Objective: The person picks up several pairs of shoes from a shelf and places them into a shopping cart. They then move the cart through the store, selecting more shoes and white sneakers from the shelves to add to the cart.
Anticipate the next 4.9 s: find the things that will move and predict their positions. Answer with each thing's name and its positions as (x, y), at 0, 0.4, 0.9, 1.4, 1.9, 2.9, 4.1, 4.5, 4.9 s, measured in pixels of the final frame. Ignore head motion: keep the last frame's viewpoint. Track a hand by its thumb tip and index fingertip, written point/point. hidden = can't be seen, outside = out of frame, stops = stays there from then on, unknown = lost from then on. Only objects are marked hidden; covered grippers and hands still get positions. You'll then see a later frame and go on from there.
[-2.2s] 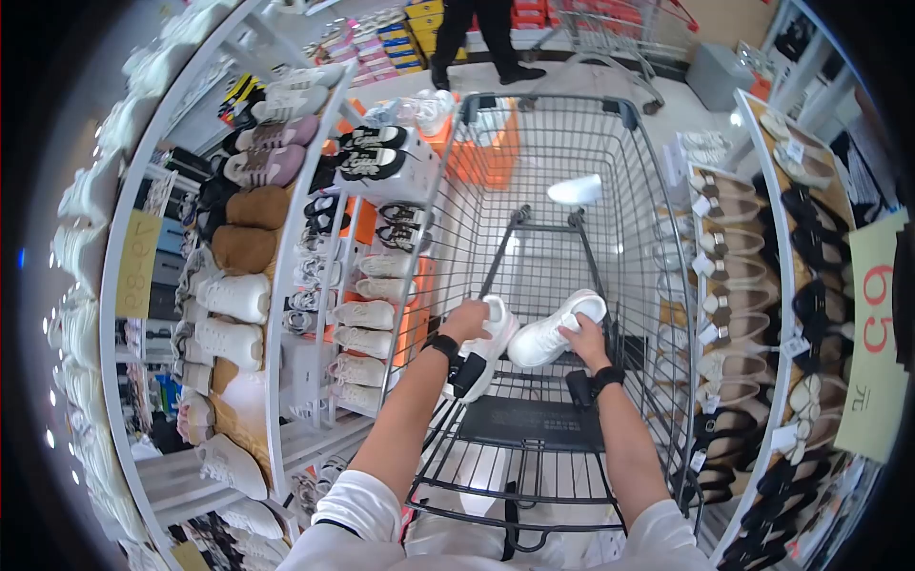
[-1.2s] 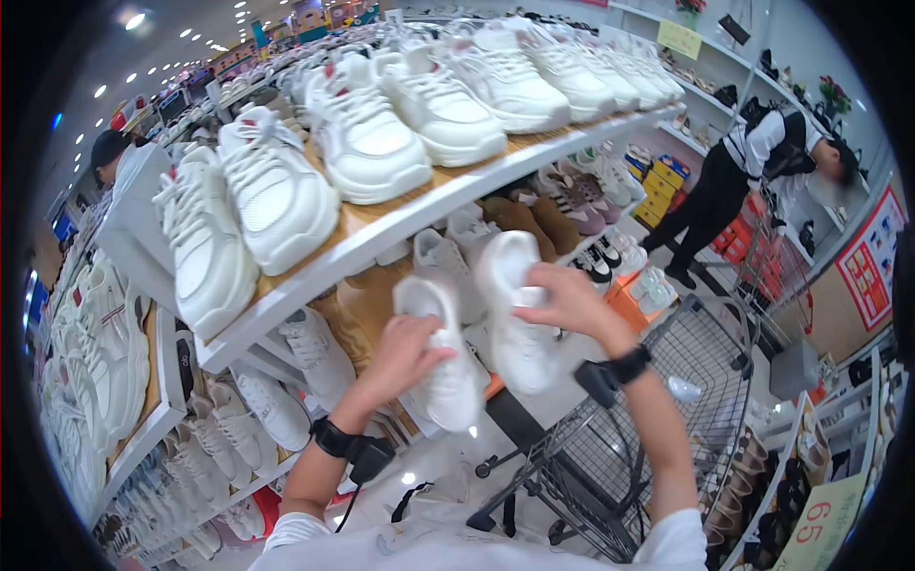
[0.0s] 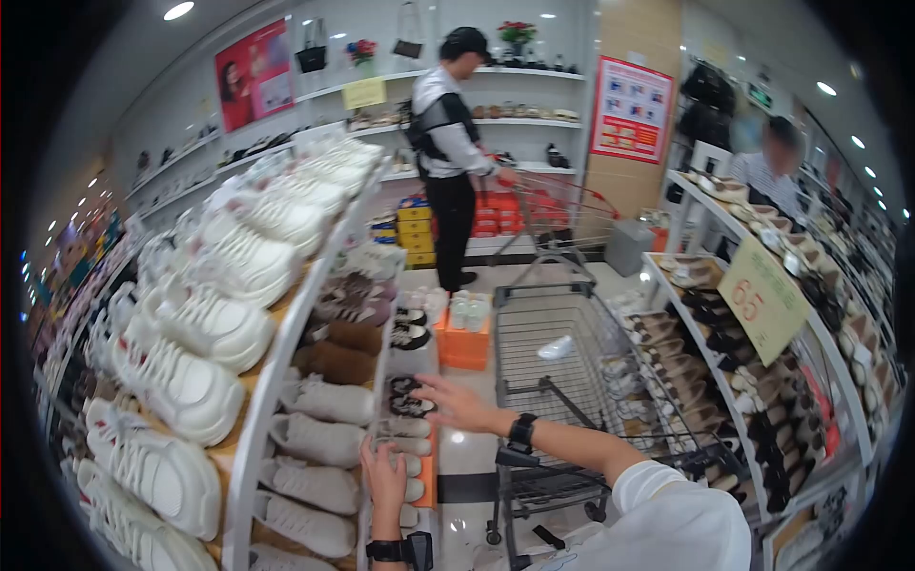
dark gray wire shopping cart: (565, 388) (561, 392) (564, 388) (568, 382) (562, 368) (560, 327) (572, 337) (579, 359) (580, 384)
left hand: (401, 459)/(393, 447) (520, 423)/(500, 398) (499, 406)/(487, 407) (497, 394)/(492, 398) (502, 373)/(496, 377) (510, 296)/(510, 293) (506, 314)/(505, 309) (510, 335)/(509, 329) (517, 357)/(516, 351)
right hand: (434, 417)/(420, 395) (648, 374)/(658, 353) (641, 380)/(643, 371) (638, 366)/(634, 365) (635, 346)/(631, 352) (622, 291)/(618, 293) (626, 309)/(624, 315) (638, 333)/(633, 338) (652, 358)/(647, 363)

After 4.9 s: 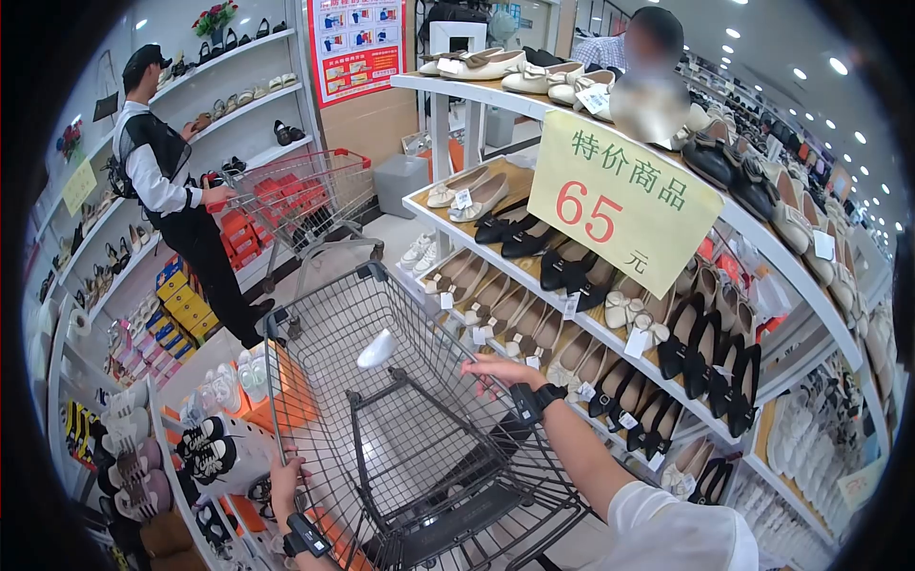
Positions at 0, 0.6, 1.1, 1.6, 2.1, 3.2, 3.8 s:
dark gray wire shopping cart: (403, 417) (384, 382) (374, 348) (397, 352) (435, 357) (427, 412) (452, 474)
left hand: (297, 461)/(292, 450) (283, 437)/(282, 427) (273, 391)/(275, 394) (270, 381)/(271, 399) (302, 386)/(303, 407) (315, 429)/(303, 418) (346, 486)/(347, 490)
right hand: (468, 368)/(465, 372) (441, 331)/(442, 347) (430, 298)/(428, 312) (446, 292)/(444, 305) (480, 294)/(477, 305) (480, 318)/(477, 315) (513, 356)/(507, 356)

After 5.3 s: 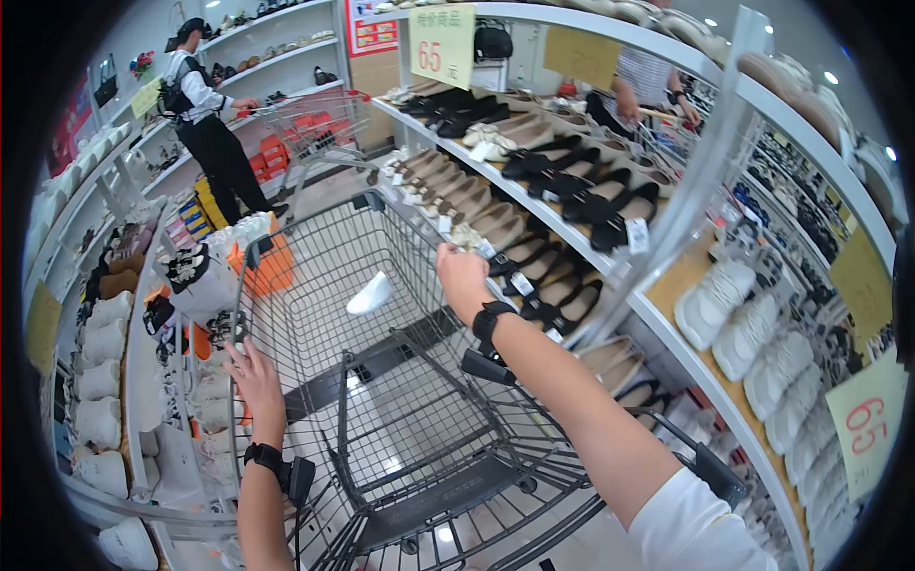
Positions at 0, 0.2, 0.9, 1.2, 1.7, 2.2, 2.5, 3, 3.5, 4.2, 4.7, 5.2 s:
dark gray wire shopping cart: (389, 385) (412, 417) (475, 492) (480, 503) (457, 485) (428, 461) (426, 448) (440, 429) (452, 444) (475, 487) (505, 508) (526, 550)
left hand: (264, 371)/(254, 356) (268, 408)/(253, 394) (304, 496)/(290, 487) (316, 503)/(298, 488) (314, 482)/(294, 464) (296, 455)/(278, 437) (285, 437)/(270, 416) (297, 427)/(278, 404) (300, 438)/(285, 420) (320, 477)/(302, 454) (334, 510)/(317, 489) (345, 567)/(334, 560)
right hand: (454, 269)/(456, 246) (476, 298)/(479, 274) (544, 371)/(548, 351) (563, 378)/(566, 363) (549, 355)/(554, 340) (517, 339)/(522, 318) (499, 328)/(503, 304) (502, 309)/(502, 288) (518, 315)/(521, 292) (552, 354)/(554, 333) (576, 390)/(582, 365) (596, 448)/(605, 420)

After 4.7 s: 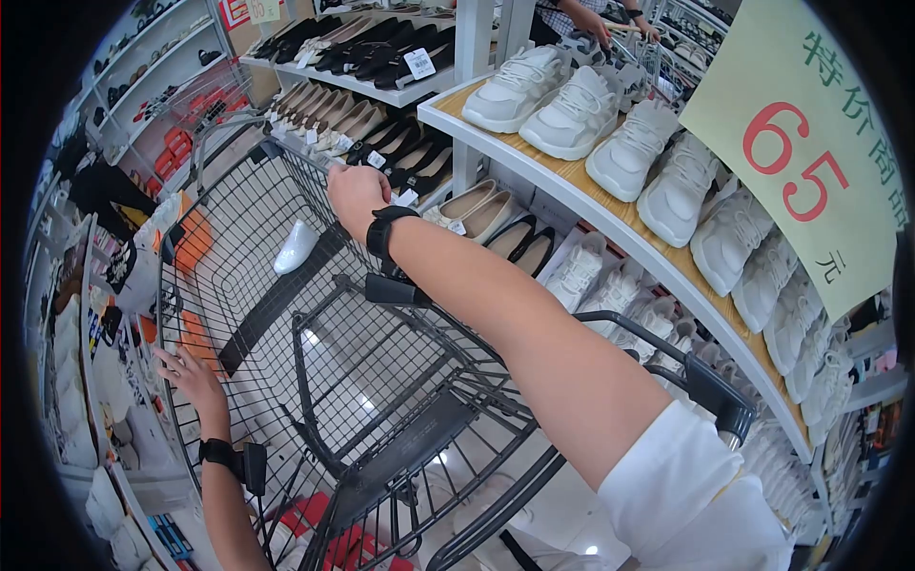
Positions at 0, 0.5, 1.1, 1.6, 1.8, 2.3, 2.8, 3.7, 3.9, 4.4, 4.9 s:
dark gray wire shopping cart: (329, 343) (353, 387) (333, 416) (329, 434) (332, 450) (356, 509) (347, 514) (306, 465) (291, 450) (265, 420) (258, 400)
left hand: (197, 372)/(182, 353) (207, 428)/(197, 420) (205, 447)/(196, 440) (204, 456)/(195, 449) (207, 471)/(198, 465) (230, 530)/(218, 524) (225, 531)/(214, 524) (191, 479)/(181, 473) (183, 465)/(176, 460) (169, 443)/(162, 437) (166, 433)/(160, 429)
right hand: (358, 199)/(354, 172) (378, 244)/(371, 209) (359, 264)/(355, 237) (366, 289)/(356, 255) (371, 306)/(360, 271) (388, 377)/(375, 343) (372, 376)/(365, 362) (317, 326)/(309, 296) (299, 312)/(292, 285) (270, 290)/(262, 263) (259, 275)/(253, 251)

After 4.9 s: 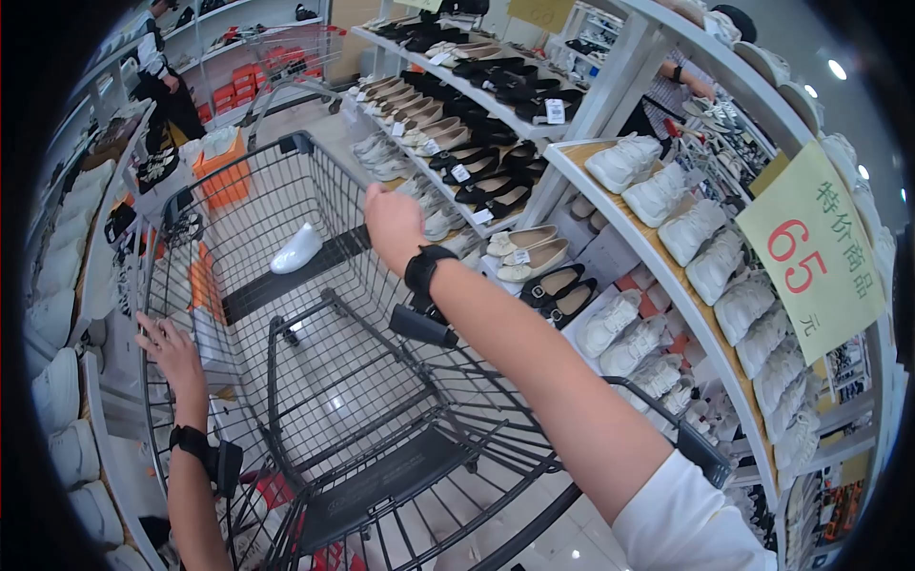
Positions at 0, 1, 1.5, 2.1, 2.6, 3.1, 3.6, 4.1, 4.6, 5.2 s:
dark gray wire shopping cart: (326, 343) (345, 307) (335, 305) (330, 337) (337, 352) (335, 338) (344, 325) (357, 286) (355, 233) (356, 189)
left hand: (179, 345)/(171, 338) (191, 325)/(187, 319) (186, 322)/(181, 315) (179, 344)/(173, 338) (184, 356)/(176, 351) (194, 335)/(183, 326) (214, 291)/(203, 277) (241, 256)/(229, 245) (256, 207)/(244, 195) (243, 182)/(237, 175)
right hand: (386, 220)/(390, 196) (384, 196)/(387, 170) (389, 191)/(388, 173) (401, 204)/(401, 191) (413, 212)/(413, 198) (417, 203)/(422, 186) (444, 171)/(444, 170) (456, 149)/(458, 145) (449, 129)/(448, 129) (428, 126)/(428, 115)

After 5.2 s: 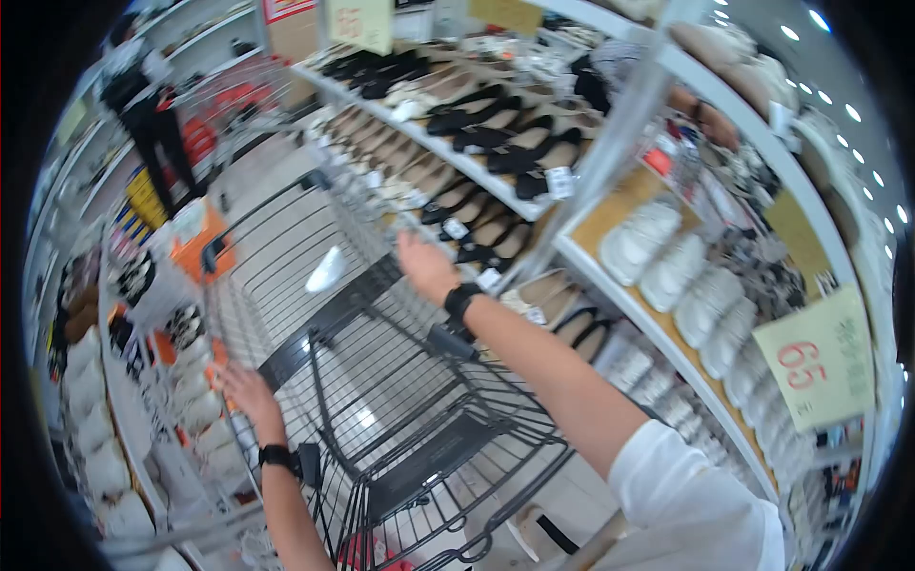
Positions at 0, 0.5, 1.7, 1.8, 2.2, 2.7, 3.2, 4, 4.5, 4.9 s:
dark gray wire shopping cart: (365, 364) (435, 394) (477, 433) (466, 424) (462, 386) (454, 329) (467, 325) (563, 332) (474, 352) (421, 363)
left hand: (250, 379)/(238, 370) (347, 466)/(347, 449) outside/(530, 560) outside/(531, 551) (527, 539)/(530, 521) (545, 521)/(554, 495) (569, 473)/(551, 468) (604, 454)/(591, 452) unknown
right hand: (413, 257)/(409, 238) (547, 386)/(530, 351) (624, 524)/(635, 514) (622, 507)/(632, 499) (630, 459)/(639, 453) (704, 239)/(707, 235) (682, 216)/(687, 217) (676, 222)/(680, 224) unknown

